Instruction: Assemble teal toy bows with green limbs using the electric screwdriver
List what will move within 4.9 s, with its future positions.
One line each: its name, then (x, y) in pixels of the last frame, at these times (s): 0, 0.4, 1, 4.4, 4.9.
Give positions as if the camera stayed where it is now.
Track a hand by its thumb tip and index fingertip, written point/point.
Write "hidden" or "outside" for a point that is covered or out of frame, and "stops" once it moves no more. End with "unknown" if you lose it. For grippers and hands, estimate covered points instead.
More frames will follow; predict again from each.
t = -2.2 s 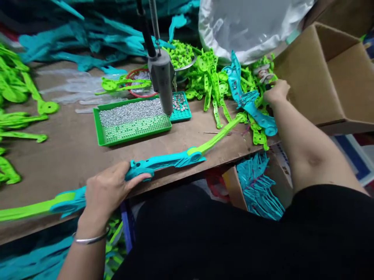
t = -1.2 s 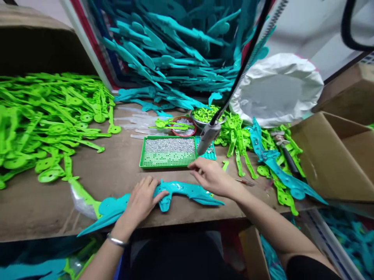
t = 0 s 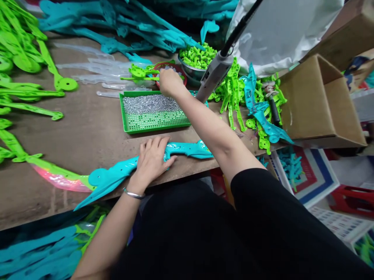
left hand: (174, 155)/(169, 138) (173, 155)/(168, 140) (172, 170)/(163, 143) unknown

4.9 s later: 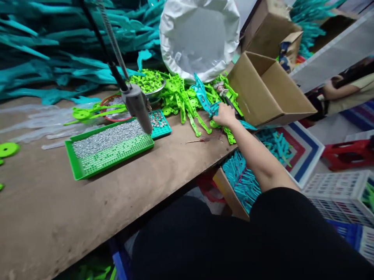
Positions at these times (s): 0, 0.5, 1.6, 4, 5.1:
teal bow half shell: (214, 109) (228, 101) (221, 130) (129, 184) (129, 182)
LED wire harness: hidden hidden (197, 150) (79, 197) (79, 197)
right hand: (216, 115)/(217, 105) (223, 106)/(223, 96) (216, 140)/(215, 135) (167, 124)/(163, 126) (161, 140)/(157, 139)

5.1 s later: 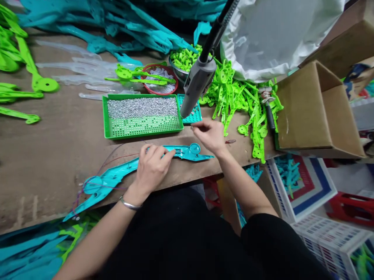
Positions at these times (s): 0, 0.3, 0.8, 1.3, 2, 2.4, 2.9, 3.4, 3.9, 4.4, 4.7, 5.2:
teal bow half shell: (153, 158) (152, 159) (157, 157) (163, 155) (161, 157) (162, 159) (159, 155) (156, 160) (166, 155) (174, 152) (173, 153) (167, 162)
LED wire harness: (114, 158) (114, 158) (114, 158) (114, 158) (114, 158) (114, 158) (114, 158) (114, 158) (86, 180) (89, 176) (61, 203) hidden
left hand: (170, 155)/(174, 150) (171, 166)/(174, 163) (165, 164)/(161, 146) (168, 165)/(164, 142) (168, 166)/(162, 144) (168, 166)/(163, 144) (165, 164)/(162, 143) (77, 174)/(73, 161) (93, 176)/(96, 175) (94, 170)/(99, 167) (78, 185)/(76, 181) (98, 199)/(97, 196)
right hand: (193, 127)/(189, 125) (179, 150)/(175, 149) (178, 150)/(173, 151) (193, 130)/(188, 127) (189, 127)/(186, 125) (181, 148)/(179, 147) (179, 156)/(173, 145) (180, 157)/(174, 142) (191, 152)/(188, 138) (200, 151)/(198, 136) (200, 152)/(198, 138) (195, 156)/(187, 142)

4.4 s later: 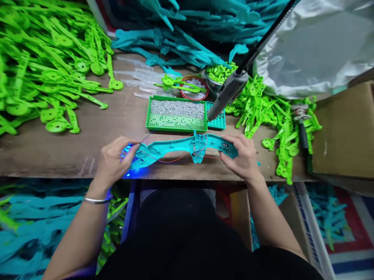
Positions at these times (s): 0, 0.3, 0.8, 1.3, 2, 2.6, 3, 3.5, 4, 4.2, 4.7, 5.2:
teal bow half shell: (198, 145) (197, 147) (191, 153) (190, 140) (179, 148) stops
LED wire harness: (140, 144) (133, 149) (157, 162) (185, 213) (206, 174) (201, 190) (191, 162) (198, 156) (196, 156) (211, 166) (219, 170) (215, 172)
left hand: (138, 145)/(140, 145) (132, 149)/(130, 147) (155, 151)/(156, 148) (171, 221)/(177, 225) (217, 181)/(217, 168) (199, 192)/(200, 192) (189, 164)/(189, 160) (195, 157)/(196, 155) (194, 142)/(187, 142) (194, 147)/(193, 152) (209, 174)/(208, 171) (199, 177)/(198, 159)
right hand: (221, 151)/(222, 136) (221, 152)/(222, 139) (215, 155)/(211, 140) (208, 149)/(209, 136) (218, 159)/(211, 153) (182, 164)/(179, 164) (192, 162)/(191, 160) (199, 156)/(198, 153) (217, 175)/(219, 174) (237, 165)/(234, 166) (241, 152)/(239, 155) (243, 146)/(236, 151)

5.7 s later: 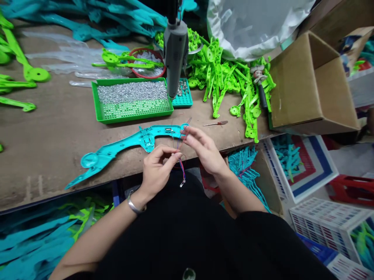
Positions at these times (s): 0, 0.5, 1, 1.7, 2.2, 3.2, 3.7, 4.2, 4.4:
LED wire harness: (181, 154) (180, 158) (165, 156) (149, 152) (151, 144) (152, 137) (161, 140) stops
left hand: (181, 153)/(179, 153) (162, 159)/(163, 154) (54, 189)/(54, 182) (147, 152)/(141, 149) (146, 147)/(147, 147) (157, 147)/(135, 120) (160, 152)/(135, 122) (144, 141)/(146, 141) (144, 141)/(146, 143)
right hand: (187, 136)/(184, 129) (195, 153)/(195, 153) (252, 137)/(256, 136) (148, 158)/(140, 143) (158, 142)/(152, 142) (156, 136)/(155, 142) (159, 129)/(160, 132) (159, 134)/(158, 135) (159, 134)/(157, 136)

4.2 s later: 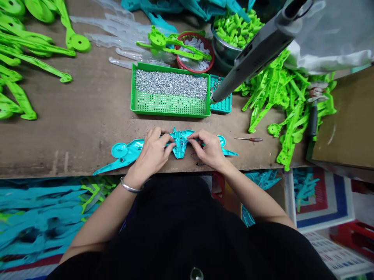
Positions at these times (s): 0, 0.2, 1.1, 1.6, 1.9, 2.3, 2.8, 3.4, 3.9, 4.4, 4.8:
LED wire harness: (188, 146) (188, 146) (180, 147) (182, 149) (183, 150) (182, 154) (183, 153) (172, 150) (150, 141) (149, 142) (155, 139)
left hand: (173, 143)/(173, 143) (171, 142)/(172, 144) (152, 149)/(153, 149) (154, 154)/(154, 153) (156, 154)/(157, 152) (158, 154)/(160, 151) (166, 151)/(169, 150) (149, 153)/(151, 150) (117, 141)/(111, 141) (96, 144)/(82, 139) (95, 145)/(73, 135)
right hand: (190, 139)/(187, 140) (190, 140)/(187, 140) (191, 143)/(185, 137) (187, 144)/(185, 135) (190, 140)/(189, 133) (190, 138)/(188, 138) (191, 137)/(188, 137) (188, 139)/(179, 136) (189, 136)/(181, 134) (192, 162)/(192, 160) (199, 135)/(193, 131)

